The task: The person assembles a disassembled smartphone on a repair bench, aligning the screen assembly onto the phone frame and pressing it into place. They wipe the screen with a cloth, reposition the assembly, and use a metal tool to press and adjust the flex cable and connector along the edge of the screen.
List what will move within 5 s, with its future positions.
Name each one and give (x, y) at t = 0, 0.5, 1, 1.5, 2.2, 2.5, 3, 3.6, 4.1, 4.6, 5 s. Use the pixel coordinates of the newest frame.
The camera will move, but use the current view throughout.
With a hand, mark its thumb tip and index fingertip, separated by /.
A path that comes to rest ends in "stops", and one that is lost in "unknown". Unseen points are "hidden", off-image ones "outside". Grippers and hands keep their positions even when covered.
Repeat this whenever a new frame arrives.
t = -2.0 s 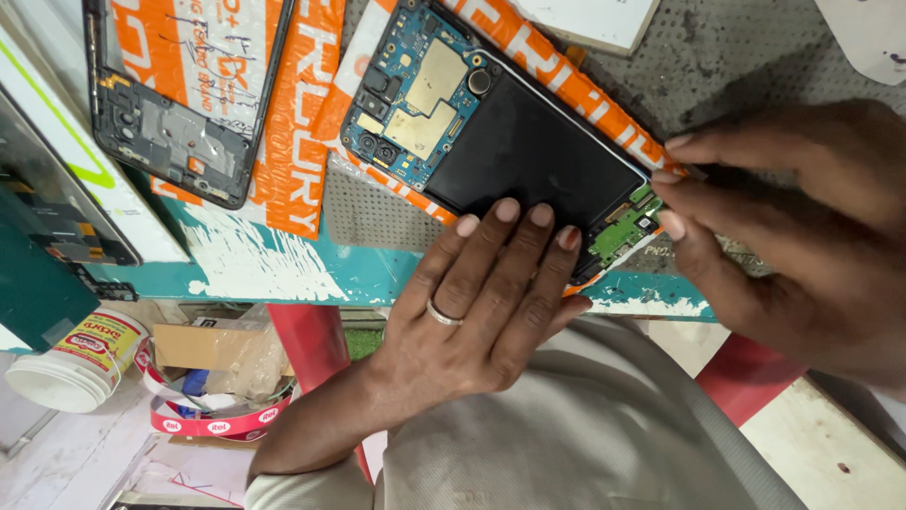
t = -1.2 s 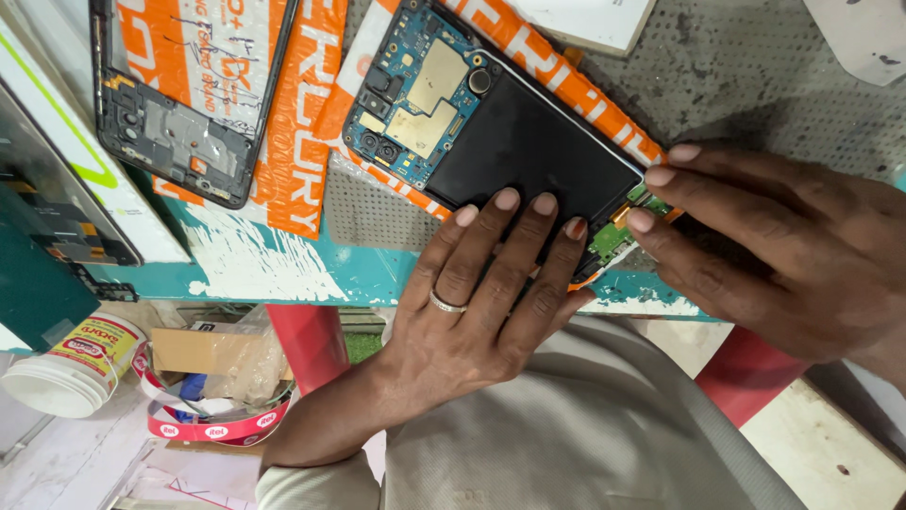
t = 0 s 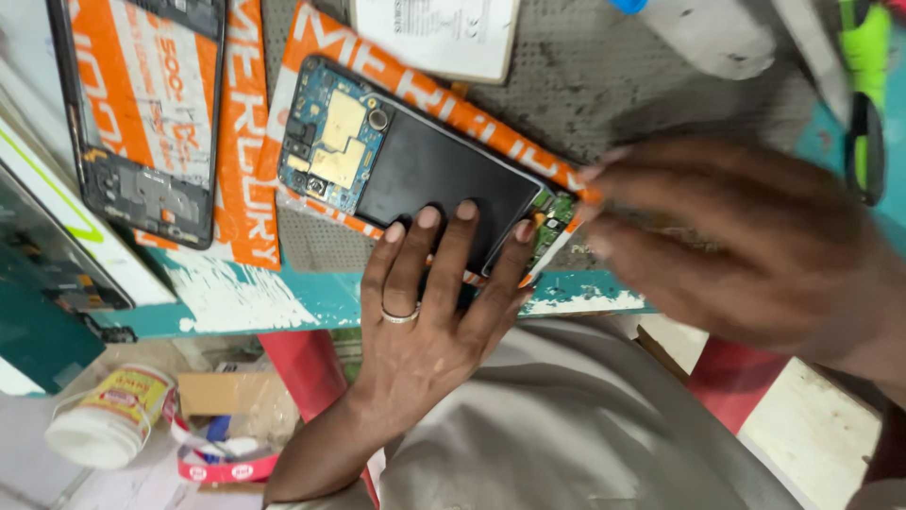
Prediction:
metal tweezers: (813, 54) (826, 237) (834, 340) (760, 144) (675, 162) (674, 165) (678, 194) (688, 199) (731, 154) (752, 72) (769, 11)
left hand: (522, 276)/(523, 227) (535, 264)/(542, 211) (501, 271)/(554, 221) (498, 266)/(546, 223) (524, 274)/(548, 229) (527, 272)/(551, 230) (529, 275)/(550, 230) (526, 280)/(551, 232) (519, 272)/(548, 232) (516, 271)/(544, 223) (542, 291)/(535, 229)
right hand: (640, 251)/(609, 212) (787, 134)/(811, 94) (788, 138)/(816, 109) (749, 125)/(763, 98) (632, 174)/(627, 162) (637, 178)/(625, 179) (637, 198)/(643, 176) (647, 199)/(638, 183) (692, 174)/(681, 162) (775, 97)/(767, 81) (764, 75)/(785, 46)

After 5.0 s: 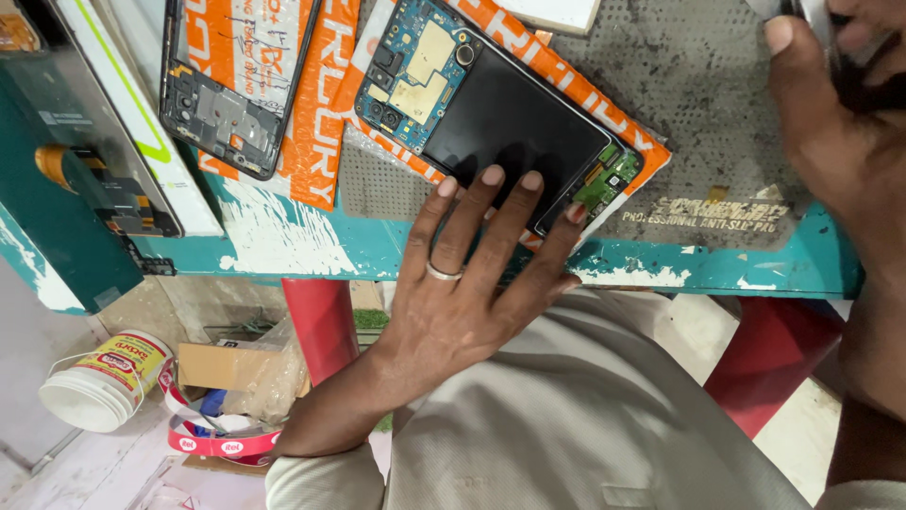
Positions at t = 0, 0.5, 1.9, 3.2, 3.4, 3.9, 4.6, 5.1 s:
metal tweezers: (818, 21) (815, 103) (755, 70) stops
green and black toothbrush: hidden hidden (805, 60) (819, 28) stops
left hand: (570, 274)/(573, 207) (578, 254)/(593, 193) (577, 246)/(600, 188) (582, 253)/(592, 183) (581, 254)/(594, 185) (562, 252)/(580, 195) (561, 258)/(587, 195) (570, 258)/(584, 190)
right hand: (807, 85)/(830, 58) (831, 84)/(845, 64) (692, 133)/(732, 64) (653, 211)/(626, 192) (646, 196)/(625, 173) (654, 196)/(630, 163) (651, 184)/(621, 155) (667, 199)/(626, 164)

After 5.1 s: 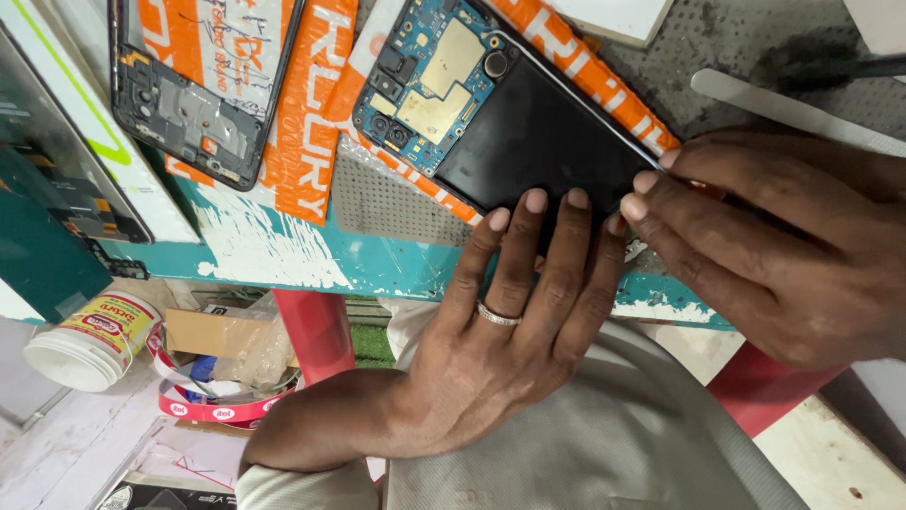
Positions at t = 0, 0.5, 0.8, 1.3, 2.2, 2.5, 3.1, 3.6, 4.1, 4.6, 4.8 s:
metal tweezers: (804, 116) (804, 116) (804, 116) (804, 116) (804, 116) (804, 116) (804, 116) (839, 94) (772, 134) outside outside
green and black toothbrush: (856, 68) (856, 68) (856, 68) (856, 68) (856, 68) (856, 68) (856, 68) (856, 68) outside outside outside
left hand: (572, 289)/(594, 219) (568, 291)/(592, 220) (567, 286)/(593, 219) (577, 282)/(601, 210) (592, 286)/(603, 214) (595, 292)/(603, 215) (610, 293)/(610, 211) (608, 290)/(605, 204) (608, 299)/(593, 204) (609, 297)/(598, 202) (613, 297)/(600, 199)
right hand: (683, 234)/(643, 195) (675, 244)/(643, 200) (681, 227)/(646, 196) (680, 222)/(648, 189) (671, 239)/(650, 195) (725, 211)/(714, 169) (817, 219)/(858, 154) (799, 223)/(886, 167) (709, 248)/(812, 156) (841, 192)/(853, 160) outside

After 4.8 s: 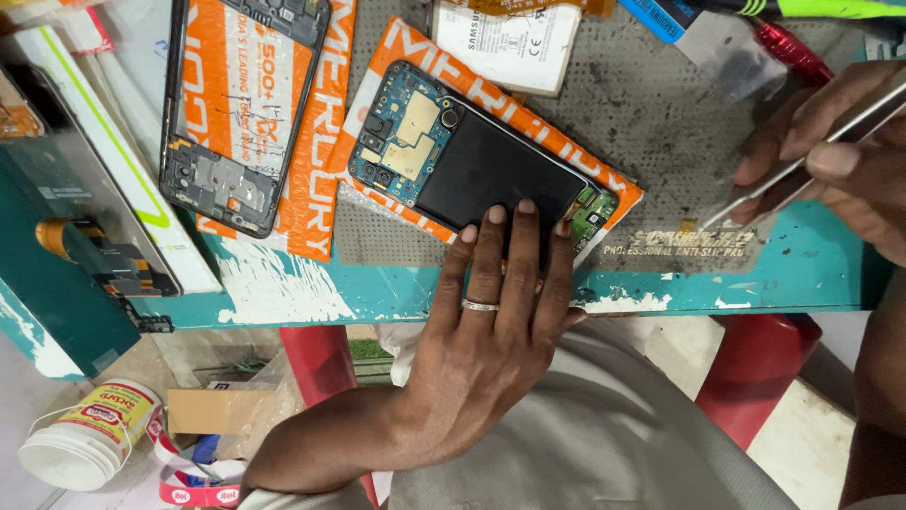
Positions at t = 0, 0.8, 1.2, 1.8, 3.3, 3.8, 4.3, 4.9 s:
metal tweezers: (807, 159) (711, 174) (700, 186) (700, 193) (714, 188) (714, 201) stops
left hand: (580, 303)/(553, 222) (577, 307)/(555, 234) (584, 307)/(560, 235) (589, 307)/(565, 236) (571, 322)/(548, 249) (563, 340)/(546, 257) (564, 347)/(554, 254) (562, 354)/(552, 257)
right hand: (822, 158)/(803, 145) (631, 206)/(668, 155) (641, 219)/(662, 178) (641, 225)/(657, 185) (639, 229)/(662, 188) (630, 244)/(652, 206) (639, 242)/(653, 216) (636, 237)/(656, 211)

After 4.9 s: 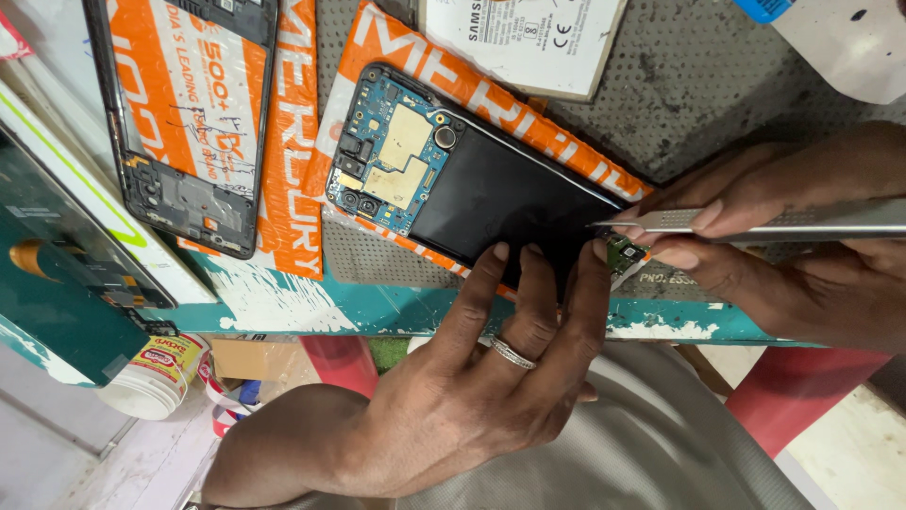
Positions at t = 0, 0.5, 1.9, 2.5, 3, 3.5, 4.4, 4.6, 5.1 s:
metal tweezers: (772, 222) (768, 216) (762, 219) (767, 224) (779, 221) (774, 225) (788, 208) stops
right hand: (670, 244)/(697, 218) (683, 235)/(719, 201) (676, 243)/(693, 221) (674, 246)/(709, 213) (678, 238)/(712, 205) (669, 241)/(706, 210) (682, 234)/(722, 198) (681, 233)/(729, 186) (688, 225)/(731, 181)

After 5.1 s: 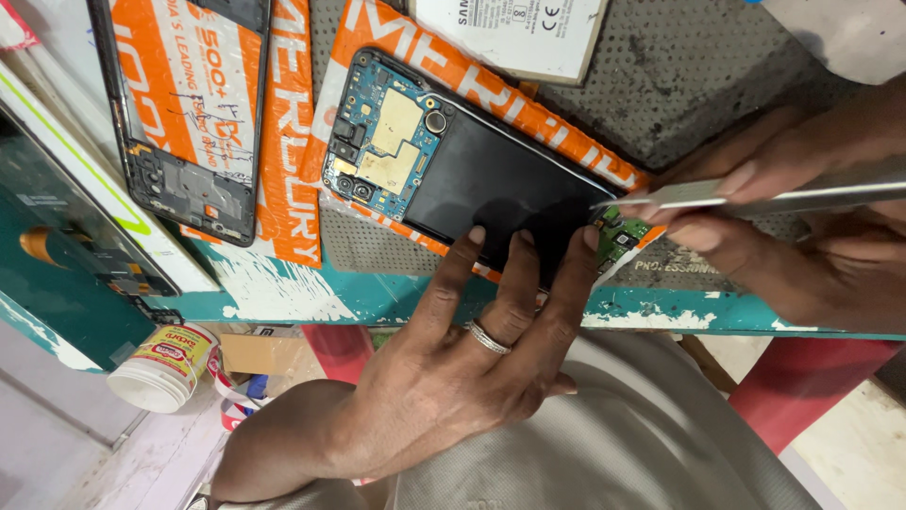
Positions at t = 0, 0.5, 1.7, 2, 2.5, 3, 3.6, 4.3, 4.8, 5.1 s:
opened smartphone with exposed circuit boards: (481, 176) (481, 176) (486, 174) (521, 164) (521, 177) (512, 182) stops
orange Mercury padded pouch under the phone: (486, 167) (486, 167) (496, 167) (528, 157) (531, 170) (515, 171) stops
metal tweezers: (772, 191) (831, 141) (899, 236) stops
left hand: (563, 367)/(573, 251) (552, 364)/(550, 266) (466, 222)/(292, 115) (473, 219)/(304, 107) (481, 230)/(321, 124) (602, 273)/(578, 189) (617, 261)/(631, 193) (617, 264)/(631, 195) (575, 273)/(557, 252) (507, 254)/(454, 258)
right hand: (685, 215)/(726, 170) (824, 161)/(791, 135) (546, 285)/(730, 218) (578, 251)/(774, 190) (585, 262)/(767, 171) (668, 221)/(643, 155) (708, 205)/(674, 160) (704, 195)/(692, 155) (812, 185)/(827, 235) (880, 196)/outside

